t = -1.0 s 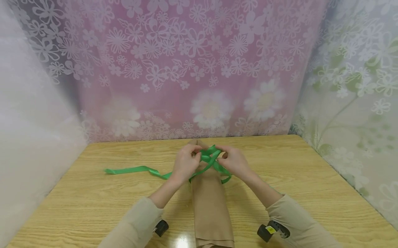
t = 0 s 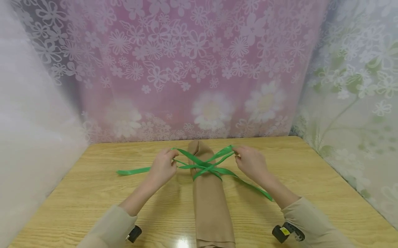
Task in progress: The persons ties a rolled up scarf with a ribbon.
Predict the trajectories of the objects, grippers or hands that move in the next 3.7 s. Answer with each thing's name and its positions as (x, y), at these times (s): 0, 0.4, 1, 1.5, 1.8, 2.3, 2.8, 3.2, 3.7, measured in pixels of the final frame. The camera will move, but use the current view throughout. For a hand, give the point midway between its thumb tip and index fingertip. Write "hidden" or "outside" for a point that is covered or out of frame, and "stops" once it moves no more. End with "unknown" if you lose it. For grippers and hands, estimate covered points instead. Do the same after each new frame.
left hand: (181, 159) (174, 167) (164, 171) (156, 169) (152, 167) (143, 165) (133, 166) (125, 165) (116, 165)
right hand: (238, 153) (245, 157) (254, 159) (264, 158) (270, 156) (279, 152) (287, 152) (295, 151) (310, 150)

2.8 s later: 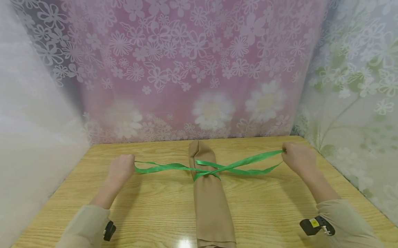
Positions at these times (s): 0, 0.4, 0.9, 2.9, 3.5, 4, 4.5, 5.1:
left hand: (134, 166) (126, 166) (117, 165) (112, 173) (119, 176) unknown
right hand: (288, 152) (296, 151) (311, 150) (324, 164) (310, 166) unknown

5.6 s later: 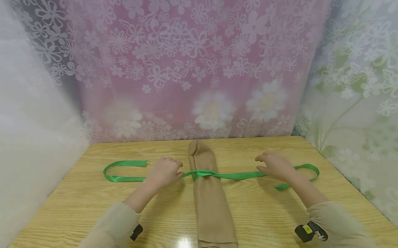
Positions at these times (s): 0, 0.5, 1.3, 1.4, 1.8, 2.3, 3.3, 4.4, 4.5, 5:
left hand: (187, 171) (192, 174) (189, 177) (188, 177) (184, 173) (179, 174) (175, 175) (177, 167) (178, 166) (181, 159)
right hand: (260, 165) (242, 169) (236, 178) (238, 178) (244, 175) (253, 171) (256, 170) (250, 159) (251, 160) (248, 151)

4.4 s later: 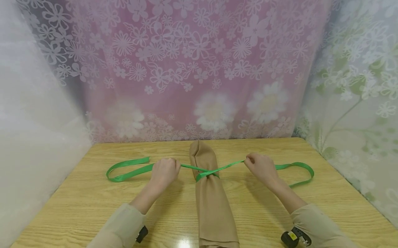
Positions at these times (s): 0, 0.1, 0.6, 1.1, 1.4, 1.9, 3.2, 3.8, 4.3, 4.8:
left hand: (179, 167) (179, 166) (182, 159) (184, 154) (186, 151) (190, 148) (196, 155) (202, 152) (204, 152) (207, 150)
right hand: (250, 159) (252, 161) (249, 152) (247, 146) (246, 145) (244, 142) (238, 150) (235, 151) (232, 153) (228, 151)

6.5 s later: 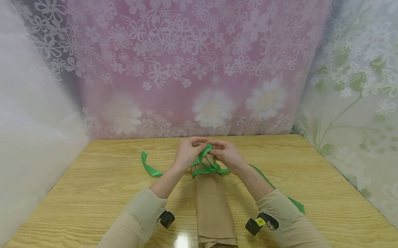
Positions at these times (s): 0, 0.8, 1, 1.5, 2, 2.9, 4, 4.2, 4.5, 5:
right hand: (212, 146) (210, 145) (211, 147) (213, 150) (215, 151) (213, 148) (211, 155) (210, 154) (211, 150) (211, 145)

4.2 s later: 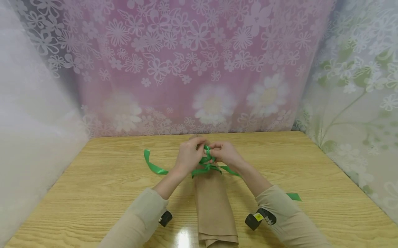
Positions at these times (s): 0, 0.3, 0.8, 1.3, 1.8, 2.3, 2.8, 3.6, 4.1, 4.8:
left hand: (210, 144) (210, 144) (210, 147) (208, 149) (207, 149) (206, 150) (203, 149) (198, 148) stops
right hand: (210, 152) (211, 148) (211, 143) (213, 143) (216, 144) (216, 147) (224, 147) (239, 147) (246, 146) (257, 144)

